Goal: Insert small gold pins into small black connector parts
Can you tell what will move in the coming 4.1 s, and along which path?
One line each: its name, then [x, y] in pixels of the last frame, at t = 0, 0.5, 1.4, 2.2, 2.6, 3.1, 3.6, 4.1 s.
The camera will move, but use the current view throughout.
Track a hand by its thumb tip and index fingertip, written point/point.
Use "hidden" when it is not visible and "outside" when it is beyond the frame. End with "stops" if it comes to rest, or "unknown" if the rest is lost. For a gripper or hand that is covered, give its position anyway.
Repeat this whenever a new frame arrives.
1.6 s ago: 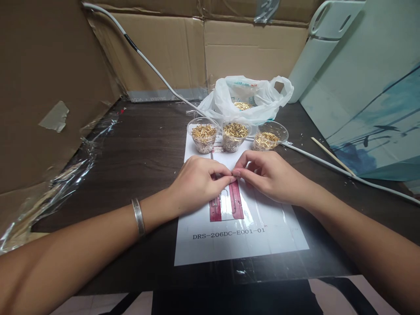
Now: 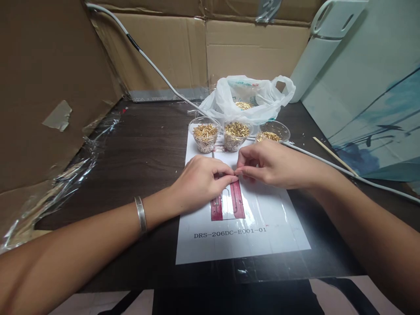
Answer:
right hand: [241, 172]/[244, 176] [243, 171]/[245, 178] [238, 170]/[244, 178] [231, 171]/[238, 179] [231, 172]/[239, 176] [235, 173]/[241, 176] [240, 172]/[244, 177] [241, 172]/[244, 178]

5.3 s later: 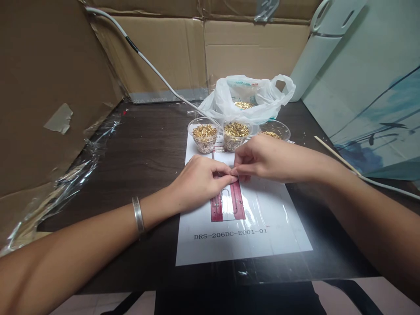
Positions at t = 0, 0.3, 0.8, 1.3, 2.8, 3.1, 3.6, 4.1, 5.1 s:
small black connector: hidden hidden hidden hidden hidden hidden hidden [232, 168] [235, 157]
left hand: [233, 177]/[236, 179] [233, 178]/[235, 181] [231, 181]/[236, 179] [232, 178]/[235, 181] [232, 178]/[235, 180] [233, 178]/[236, 182] [234, 177]/[234, 181] [233, 177]/[234, 180] [231, 166]/[229, 174]
right hand: [238, 171]/[244, 179] [234, 170]/[242, 177] [234, 173]/[242, 177] [232, 172]/[241, 176] [233, 171]/[244, 175] [235, 171]/[243, 175] [234, 173]/[245, 177] [232, 167]/[239, 176] [234, 160]/[236, 156]

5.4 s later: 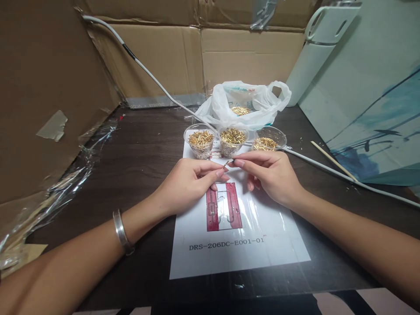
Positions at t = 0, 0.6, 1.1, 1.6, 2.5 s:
small black connector: [233, 161] [230, 164] [230, 170] [227, 174] [237, 173]
small gold pin: [227, 164] [226, 166] [226, 171] [224, 175] [233, 175]
left hand: [224, 174]/[230, 174] [222, 170]/[224, 184] [223, 173]/[220, 190] [221, 176]/[219, 194] [226, 179]/[231, 181]
right hand: [234, 163]/[232, 163] [231, 165]/[229, 170] [230, 168]/[231, 177] [226, 173]/[230, 183] [244, 177]/[240, 177]

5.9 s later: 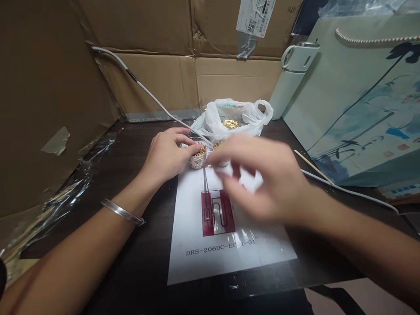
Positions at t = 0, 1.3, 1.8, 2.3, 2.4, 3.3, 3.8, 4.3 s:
small black connector: hidden [243, 186] [243, 186] [243, 186] [243, 186] [226, 176] [226, 177] [227, 181]
small gold pin: hidden [225, 168] [231, 176] [227, 172] [225, 172] [225, 183] [225, 182] [227, 188]
left hand: [200, 147]/[198, 148] [220, 170]/[221, 172] [228, 177]/[227, 179] [223, 175]/[226, 175] [222, 176]/[226, 176] [223, 187]/[225, 184] [222, 185]/[227, 184] [222, 190]/[226, 192]

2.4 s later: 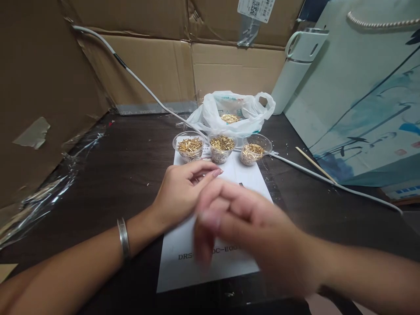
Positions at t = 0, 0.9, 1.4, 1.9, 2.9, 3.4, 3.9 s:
small black connector: [241, 184] [223, 174] [223, 176] [223, 179] hidden hidden hidden
small gold pin: [222, 170] [221, 182] [222, 181] [224, 187] hidden hidden hidden
left hand: [218, 174]/[222, 174] [219, 185]/[221, 183] [219, 183]/[224, 183] [219, 189]/[223, 191] stops
right hand: [195, 242]/[203, 231] [223, 172]/[223, 177] [221, 174]/[223, 178] [224, 178]/[226, 183] [222, 188]/[224, 192] stops

